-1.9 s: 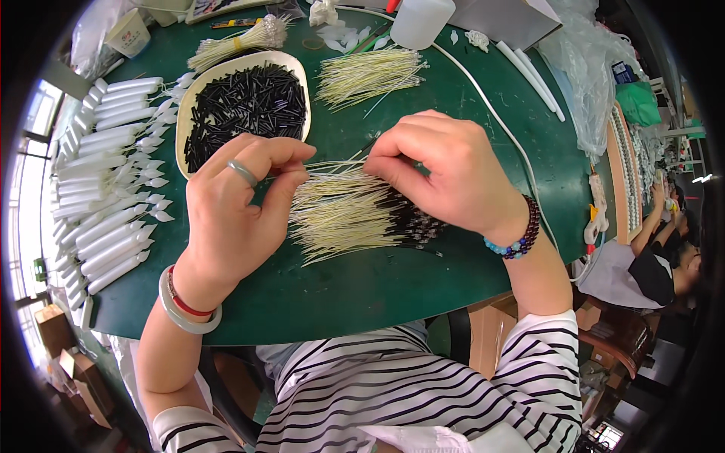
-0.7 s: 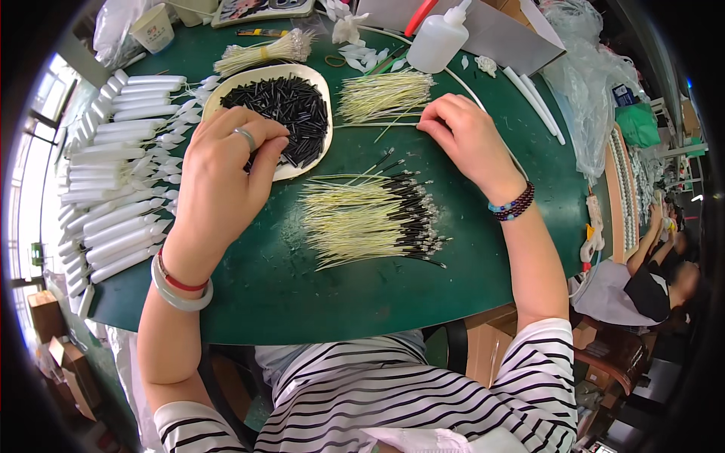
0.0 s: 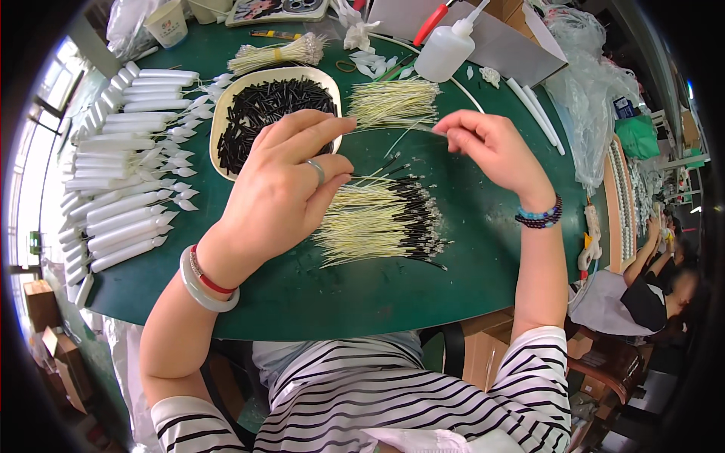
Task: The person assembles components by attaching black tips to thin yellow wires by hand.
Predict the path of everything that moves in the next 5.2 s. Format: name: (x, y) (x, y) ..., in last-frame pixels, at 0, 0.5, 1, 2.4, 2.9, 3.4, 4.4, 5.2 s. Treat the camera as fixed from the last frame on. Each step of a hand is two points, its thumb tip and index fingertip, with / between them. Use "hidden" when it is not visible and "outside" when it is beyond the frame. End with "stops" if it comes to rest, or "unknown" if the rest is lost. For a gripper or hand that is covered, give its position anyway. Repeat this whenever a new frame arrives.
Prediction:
thin yellow wire: (397, 127) (407, 125) (448, 118) (370, 176) (369, 177) (371, 178) (365, 183) hidden
left hand: (329, 174)/(337, 165) (322, 175)/(328, 166) (323, 172)/(327, 162) (335, 183)/(345, 174) (337, 184)/(343, 175) (338, 180)/(343, 171) (333, 185)/(336, 180) (284, 155)/(283, 147)
right hand: (452, 135)/(436, 133) (436, 137)/(404, 117) (478, 122)/(458, 121) (399, 177)/(387, 173) (395, 179)/(388, 173) (388, 184)/(392, 171) (385, 189)/(395, 183) (438, 124)/(441, 113)

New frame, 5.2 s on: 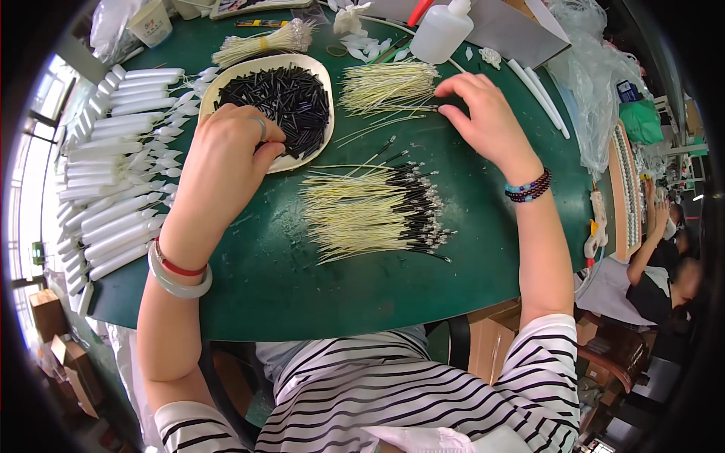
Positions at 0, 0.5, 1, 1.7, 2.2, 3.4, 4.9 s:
thin yellow wire: (402, 109) (407, 98) (439, 92) (426, 94) (386, 146) (366, 167) (366, 181)
small black tip: hidden hidden hidden hidden (373, 180) (352, 174) hidden
left hand: (275, 147)/(274, 138) (272, 126)/(270, 124) (284, 127)/(283, 126) (344, 164)/(347, 156) (353, 180)/(358, 174) (338, 181)/(338, 174) (336, 184)/(339, 180)
right hand: (438, 107)/(440, 96) (439, 98)/(445, 94) (465, 98)/(461, 91) (467, 100)/(468, 98) (415, 150)/(415, 140) (393, 170)/(385, 163) (381, 187)/(394, 178)

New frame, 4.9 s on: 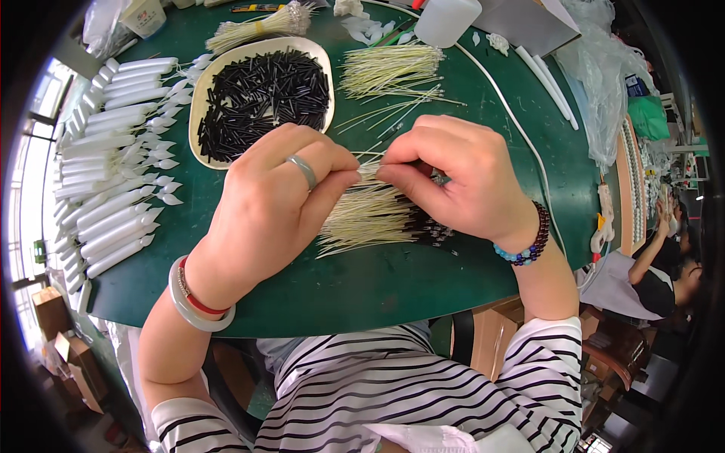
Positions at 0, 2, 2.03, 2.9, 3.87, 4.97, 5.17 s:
thin yellow wire: hidden (375, 112) (375, 112) (372, 150) (365, 162) (377, 158) (378, 160)
left hand: (338, 172)/(341, 168) (296, 126)/(296, 115) (300, 128)/(300, 117) (338, 161)/(345, 149) (342, 163)/(347, 147) stops
right hand: (385, 176)/(400, 167) (424, 101)/(433, 90) (411, 107)/(419, 96) (398, 145)/(394, 140) (380, 170)/(378, 146) (388, 168)/(384, 161) (386, 173)/(383, 159)

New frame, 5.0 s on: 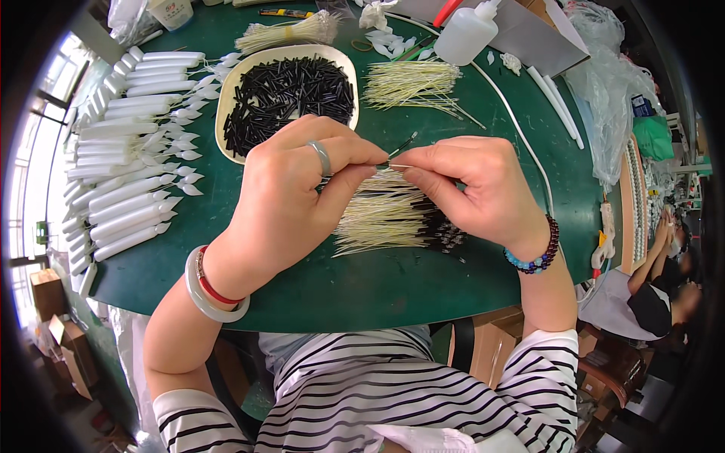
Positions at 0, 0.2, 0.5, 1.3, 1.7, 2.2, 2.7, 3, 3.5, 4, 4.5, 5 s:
thin yellow wire: hidden hidden hidden hidden (444, 108) (475, 103) (441, 115) (402, 152) (402, 155) (396, 167) (384, 180) (389, 169)
small black tip: hidden hidden hidden hidden hidden hidden (324, 109) (382, 155) (385, 161) hidden hidden hidden
left hand: (355, 169)/(373, 155) (359, 169)/(374, 157) (353, 167)/(366, 156) (357, 176)/(360, 168) (370, 188)/(371, 184) (302, 129)/(302, 124) (309, 115)/(314, 105) (358, 165)/(369, 154) (360, 170)/(375, 160) (365, 173)/(378, 160) (366, 178)/(383, 162) (345, 176)/(359, 170)
right hand: (407, 176)/(403, 170) (404, 181)/(402, 168) (410, 182)/(416, 152) (407, 175)/(419, 167) (462, 118)/(475, 107) (514, 114)/(508, 105) (469, 123)/(469, 119) (429, 157)/(419, 146) (427, 158)/(415, 148) (410, 176)/(412, 165) (392, 194)/(396, 179) (440, 127)/(443, 106)

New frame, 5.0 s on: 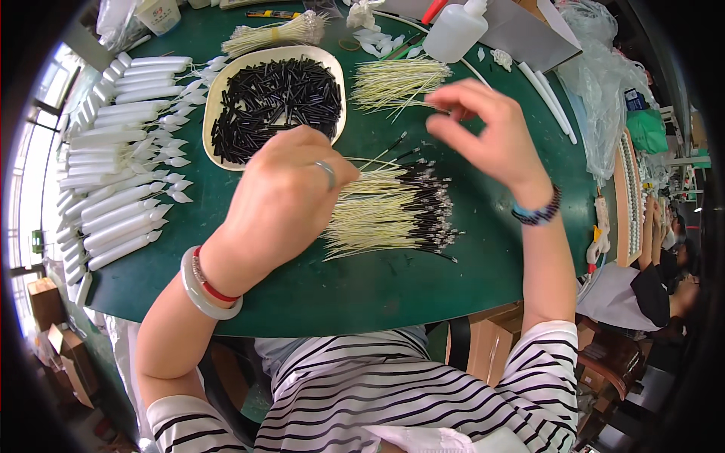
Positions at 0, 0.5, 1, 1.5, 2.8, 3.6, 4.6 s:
thin yellow wire: hidden hidden (432, 105) (433, 88) (385, 158) (391, 164) (390, 179)
left hand: (335, 178)/(348, 172) (292, 132)/(292, 122) (297, 137)/(296, 133) (291, 135)/(294, 132) (344, 162)/(359, 153) (352, 177)/(369, 165) (369, 189)/(390, 166)
right hand: (430, 126)/(433, 105) (435, 96)/(427, 86) (456, 117)/(459, 108) (458, 99)/(453, 88) (411, 162)/(400, 151) (413, 164)/(405, 162) (382, 196)/(391, 186)

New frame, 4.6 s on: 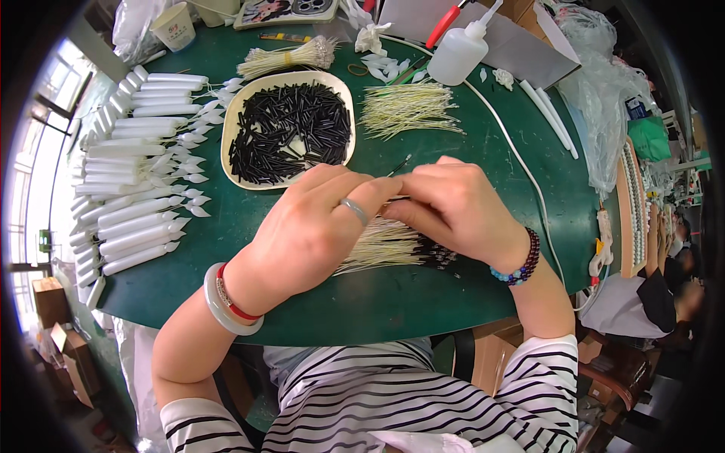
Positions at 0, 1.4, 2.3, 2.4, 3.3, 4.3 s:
thin yellow wire: hidden (423, 125) (394, 170) (395, 171) (383, 182) hidden
left hand: (375, 207)/(394, 187) (310, 158)/(309, 155) (354, 184)/(375, 174) (355, 185)/(376, 175) (356, 183)/(371, 160) (298, 158)/(303, 147)
right hand: (387, 214)/(395, 204) (444, 128)/(446, 126) (413, 168)/(402, 157) (413, 171)/(402, 160) (408, 194)/(410, 184) (435, 130)/(441, 124)

